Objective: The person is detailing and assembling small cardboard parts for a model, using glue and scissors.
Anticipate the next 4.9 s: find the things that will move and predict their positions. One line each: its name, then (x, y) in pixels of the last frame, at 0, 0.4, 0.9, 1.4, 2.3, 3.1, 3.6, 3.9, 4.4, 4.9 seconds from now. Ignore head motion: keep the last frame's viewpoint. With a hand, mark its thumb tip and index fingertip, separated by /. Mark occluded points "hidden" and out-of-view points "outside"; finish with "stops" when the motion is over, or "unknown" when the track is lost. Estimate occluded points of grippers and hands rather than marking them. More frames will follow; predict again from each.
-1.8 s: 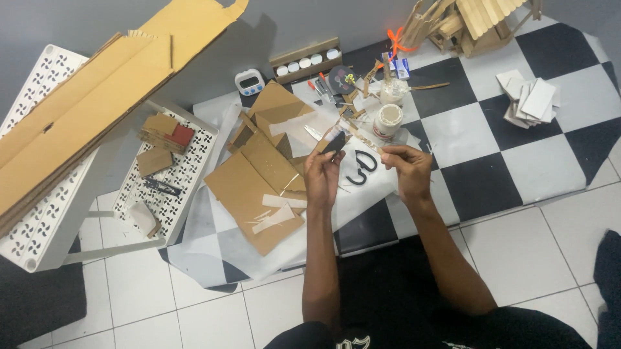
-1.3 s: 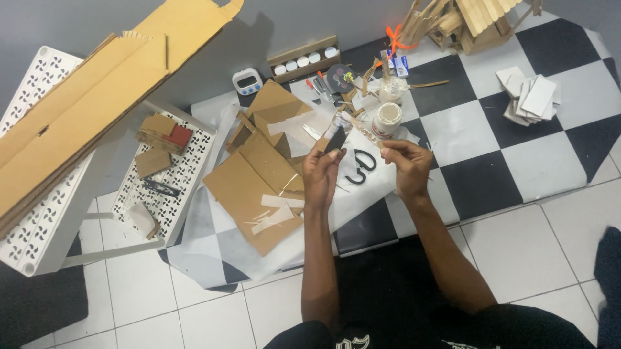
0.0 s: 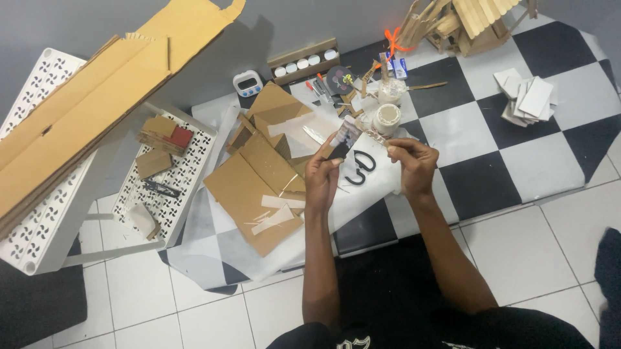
small black and brown cardboard piece: (342, 142) (339, 143) (334, 146) (331, 142) (327, 138) (330, 144) (332, 141) (331, 147) (328, 137) (331, 139)
flat glue spreader stick: (368, 132) (362, 134) (359, 137) (358, 132) (361, 132) (356, 132) (367, 129) (360, 134) (397, 113) (395, 109)
left hand: (343, 160)/(336, 130) (341, 162)/(335, 133) (337, 162)/(331, 132) (334, 161)/(328, 132) (330, 159)/(322, 131) (333, 162)/(327, 133) (330, 162)/(326, 136) (332, 162)/(328, 134) (334, 152)/(320, 135) (320, 149)/(305, 136)
right hand: (390, 149)/(389, 142) (384, 153)/(383, 145) (383, 150)/(381, 143) (382, 150)/(381, 143) (386, 147)/(384, 141) (380, 143)/(375, 141) (390, 142)/(384, 142) (382, 144)/(377, 144) (419, 110)/(416, 114) (411, 97)/(408, 99)

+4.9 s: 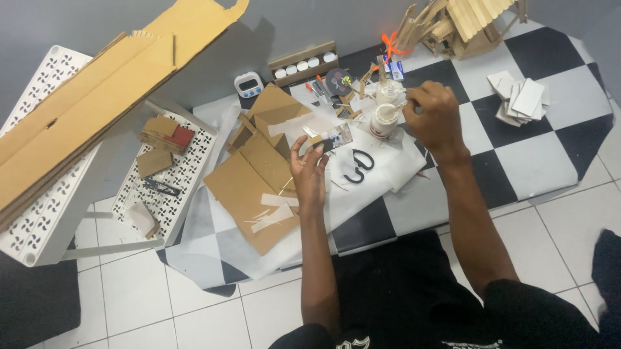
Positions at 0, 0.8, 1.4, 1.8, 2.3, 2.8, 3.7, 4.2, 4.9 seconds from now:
small black and brown cardboard piece: (333, 139) (334, 153) (356, 156) (356, 155) (361, 157) (372, 163) (349, 103) (372, 128) (369, 122)
left hand: (322, 148)/(307, 136) (309, 147)/(317, 145) (331, 149)/(340, 136) (338, 149)/(351, 135) (343, 151)/(357, 141) (352, 151)/(366, 140) (323, 97)/(341, 89) (343, 106)/(371, 103) (353, 75)/(368, 89)
right hand: (412, 98)/(408, 99) (396, 108)/(392, 109) (397, 103)/(392, 105) (396, 104)/(392, 106) (396, 102)/(392, 105) (400, 104)/(396, 104) (397, 101)/(393, 104) (399, 99)/(384, 94) (389, 113)/(374, 105)

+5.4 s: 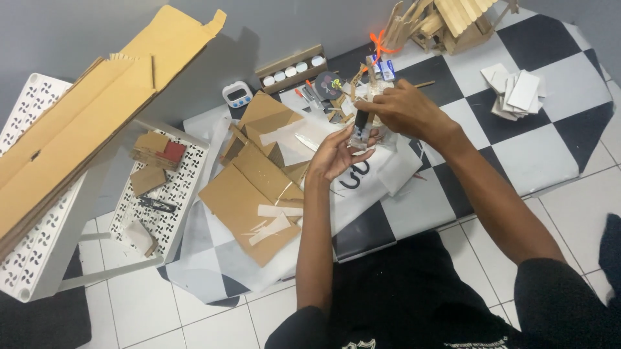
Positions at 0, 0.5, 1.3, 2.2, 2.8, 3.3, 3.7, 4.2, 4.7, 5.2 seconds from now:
small black and brown cardboard piece: (362, 126) (338, 128) (346, 134) (333, 142) (335, 146) (336, 147) (340, 151) (338, 149) (332, 146) (329, 147)
flat glue spreader stick: hidden (377, 112) (373, 124) (353, 146) (354, 146) (355, 147) (366, 129) (369, 122) (350, 130) (343, 140)
left hand: (350, 126)/(363, 123) (327, 134)/(335, 126) (330, 138)/(343, 128) (317, 149)/(328, 138) (319, 151)/(332, 142) (321, 152)/(333, 142) (325, 154)/(334, 143) (325, 152)/(335, 143) (318, 149)/(327, 138) (313, 154)/(322, 143)
right hand: (380, 109)/(356, 104) (380, 111)/(379, 113) (397, 130)/(400, 124) (375, 149)/(373, 147) (376, 143)/(373, 145) (377, 142)/(375, 144) (390, 129)/(386, 131) (392, 123)/(388, 123) (377, 130)/(372, 130) (362, 140)/(359, 138)

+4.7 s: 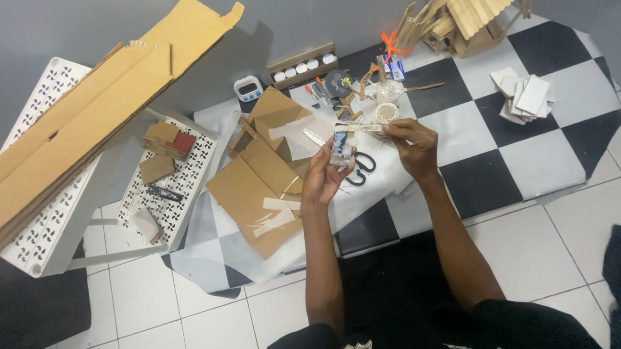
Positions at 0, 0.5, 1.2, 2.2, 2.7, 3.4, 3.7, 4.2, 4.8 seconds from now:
small black and brown cardboard piece: (342, 143) (338, 145) (342, 114) (340, 127) (337, 135) (339, 134) (341, 135) (335, 133) (348, 134)
flat glue spreader stick: (361, 128) (353, 137) (374, 102) (396, 95) (393, 112) (388, 115) (388, 115) (411, 104) (379, 130)
left hand: (327, 146)/(337, 136) (323, 151)/(332, 141) (326, 119)/(336, 107) (325, 132)/(332, 125) (326, 139)/(332, 133) (327, 139)/(334, 133) (328, 139)/(335, 133) (323, 138)/(330, 133) (334, 139)/(342, 133)
right hand: (387, 129)/(383, 128) (373, 138)/(370, 136) (401, 102)/(397, 104) (425, 88)/(420, 92) (400, 105)/(398, 107) (396, 111)/(391, 115) (396, 110)/(391, 115) (438, 98)/(435, 98) (403, 129)/(402, 125)

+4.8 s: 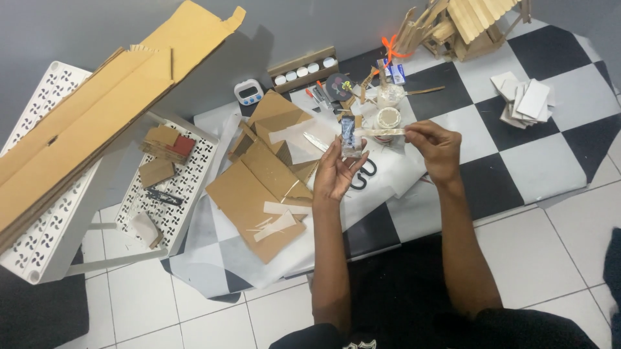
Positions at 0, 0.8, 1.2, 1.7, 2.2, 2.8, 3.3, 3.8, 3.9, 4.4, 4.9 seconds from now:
flat glue spreader stick: (382, 132) (384, 120) (377, 134) (375, 130) (369, 128) (367, 128) (368, 137) stops
right hand: (407, 131)/(405, 128) (407, 125)/(409, 122) (397, 134)/(396, 132) (398, 132)/(396, 130) (390, 129)/(390, 127) (387, 132)/(386, 129) (391, 133)/(389, 133) (390, 133)/(388, 134) (390, 133)/(388, 134) (386, 134)/(384, 134) (392, 133)/(389, 133)

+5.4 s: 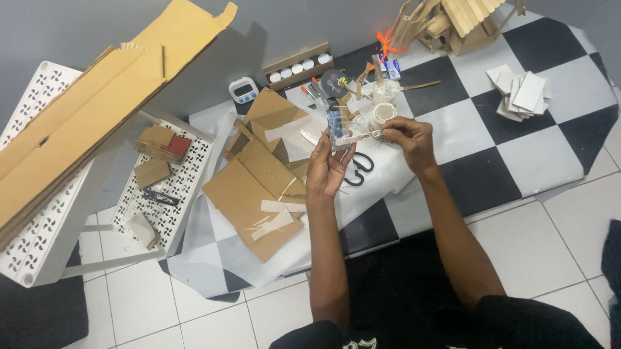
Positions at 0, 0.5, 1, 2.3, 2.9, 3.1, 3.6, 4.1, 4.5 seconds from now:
small black and brown cardboard piece: (338, 128) (345, 132) (344, 134) (342, 139) (339, 137) (340, 138) (340, 140) (342, 141) (337, 139)
flat glue spreader stick: (360, 138) (369, 122) (364, 128) (370, 119) (361, 128) (368, 116) (359, 119) (355, 122) (365, 114)
right hand: (384, 132)/(382, 132) (393, 119)/(390, 120) (387, 127)/(385, 124) (396, 112)/(392, 123) (383, 126)/(382, 124) (392, 117)/(390, 113) (384, 119)/(381, 117) (378, 122)/(375, 119) (392, 114)/(389, 111)

